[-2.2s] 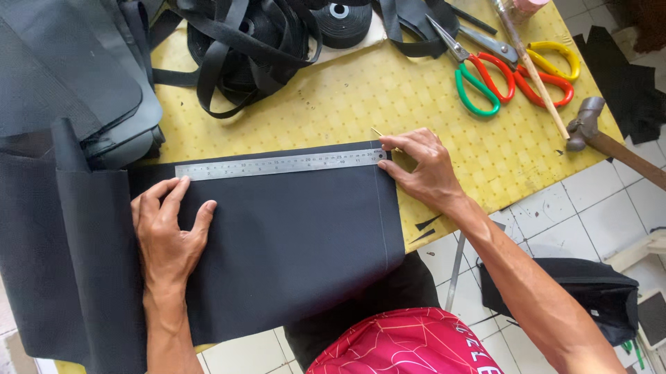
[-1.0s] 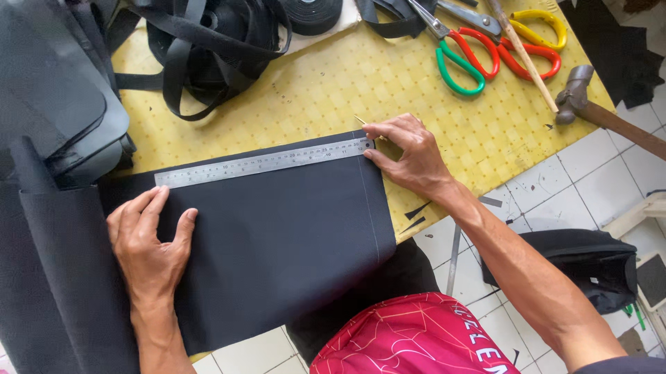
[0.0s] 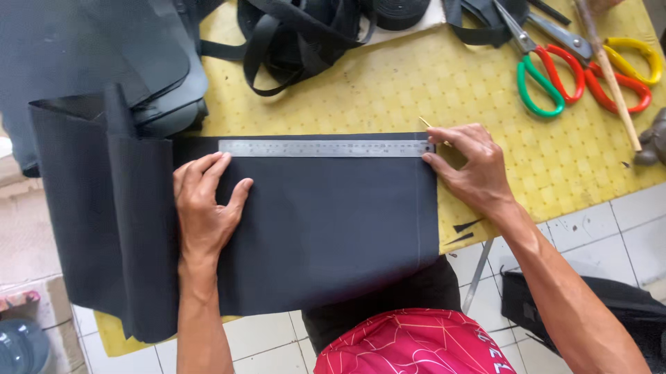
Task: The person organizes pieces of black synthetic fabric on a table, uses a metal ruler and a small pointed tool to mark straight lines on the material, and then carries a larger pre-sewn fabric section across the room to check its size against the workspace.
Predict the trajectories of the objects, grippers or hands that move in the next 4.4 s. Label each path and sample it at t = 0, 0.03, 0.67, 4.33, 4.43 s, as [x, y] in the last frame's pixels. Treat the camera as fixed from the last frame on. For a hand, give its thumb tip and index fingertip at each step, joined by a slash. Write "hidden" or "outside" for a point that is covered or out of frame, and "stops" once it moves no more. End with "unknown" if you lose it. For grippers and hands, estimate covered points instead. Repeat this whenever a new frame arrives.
short steel ruler: [327, 149] [326, 149] [336, 146] outside outside
right hand: [426, 159]/[429, 135] [425, 159]/[428, 134] [432, 162]/[441, 141] outside outside

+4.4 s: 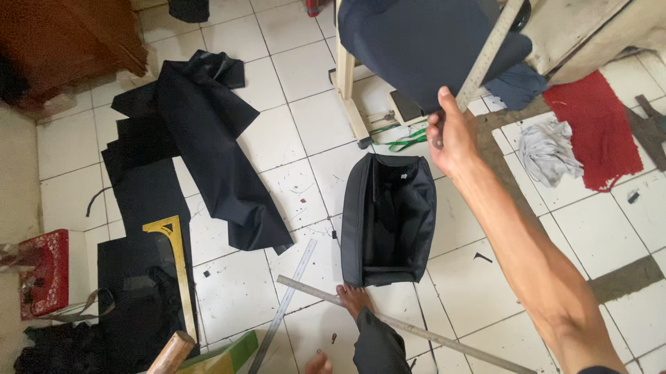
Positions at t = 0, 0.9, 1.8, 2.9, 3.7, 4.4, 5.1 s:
short steel ruler: [486, 57] [435, 259] outside outside outside outside outside
black sewn fabric panel with velcro strips: [427, 47] [584, 362] outside outside outside outside outside
left hand: [337, 345]/[332, 337] [473, 370]/[462, 345] outside outside outside outside outside
right hand: [445, 93]/[443, 107] outside outside outside outside outside outside

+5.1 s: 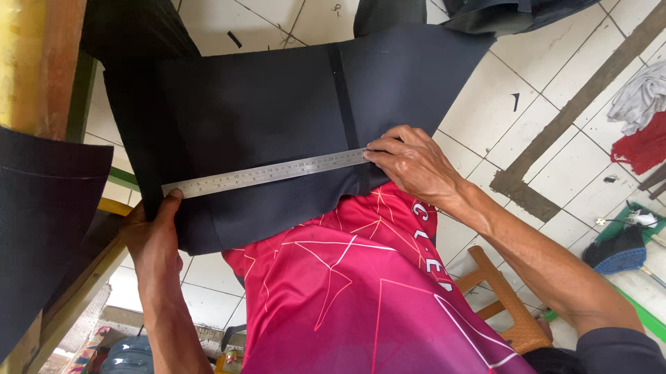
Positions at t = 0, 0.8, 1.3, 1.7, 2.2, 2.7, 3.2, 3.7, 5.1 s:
short steel ruler: [273, 172] [267, 167] [268, 167] [271, 167] [271, 170] [271, 174] [273, 173] [274, 170] outside
black sewn fabric panel with velcro strips: [281, 135] [281, 134] [281, 135] [281, 133] [277, 132] [279, 139] [280, 137] [286, 136] outside
left hand: [185, 188]/[180, 203] [178, 187]/[174, 198] [177, 191]/[173, 193] [181, 200]/[173, 196] [179, 199]/[169, 206] [180, 200]/[168, 211] [183, 196]/[173, 210] [180, 197]/[170, 206] unknown
right hand: [377, 165]/[372, 164] [367, 157]/[361, 147] [370, 158]/[364, 143] [369, 160]/[362, 142] [368, 160]/[362, 147] [371, 159]/[369, 151] [372, 158]/[370, 151] [367, 163]/[363, 144] outside

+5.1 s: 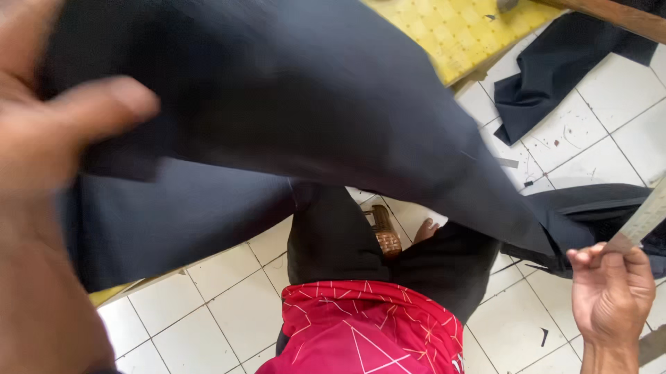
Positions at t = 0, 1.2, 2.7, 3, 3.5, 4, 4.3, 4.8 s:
short steel ruler: [647, 216] [296, 103] [283, 93] [285, 90] [288, 90] [278, 90] [290, 97] [290, 95]
black sewn fabric panel with velcro strips: [312, 109] [253, 135] [257, 131] [264, 133] [265, 133] [266, 137] stops
left hand: [150, 107]/[123, 13] [194, 86]/[195, 67] [209, 85]/[214, 51] [209, 85]/[215, 53] [209, 87]/[215, 53] [199, 83]/[202, 50] [206, 89]/[209, 53] [208, 88]/[208, 52]
right hand: [607, 255]/[612, 253] [376, 164]/[377, 150] [391, 158]/[397, 159] [376, 160]/[379, 161] [378, 158]/[376, 157] [373, 155]/[372, 156] [369, 162]/[377, 162] [375, 160]/[384, 163]

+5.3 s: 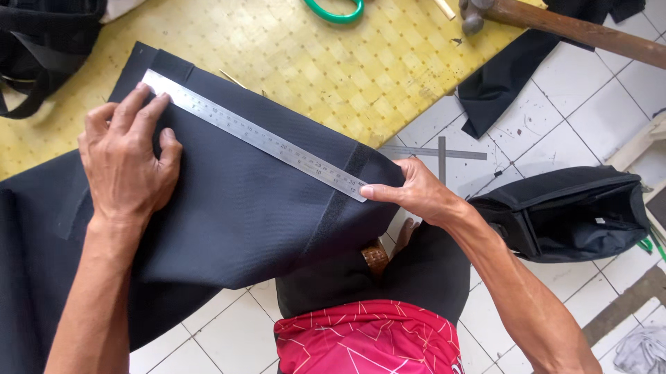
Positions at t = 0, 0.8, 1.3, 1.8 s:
short steel ruler: [256, 135] [257, 135] [262, 143] [269, 149]
left hand: [169, 138]/[166, 100] [183, 135]/[167, 94] [213, 136]/[209, 101] [214, 133]/[206, 106]
right hand: [361, 196]/[366, 199] [372, 183]/[361, 186] stops

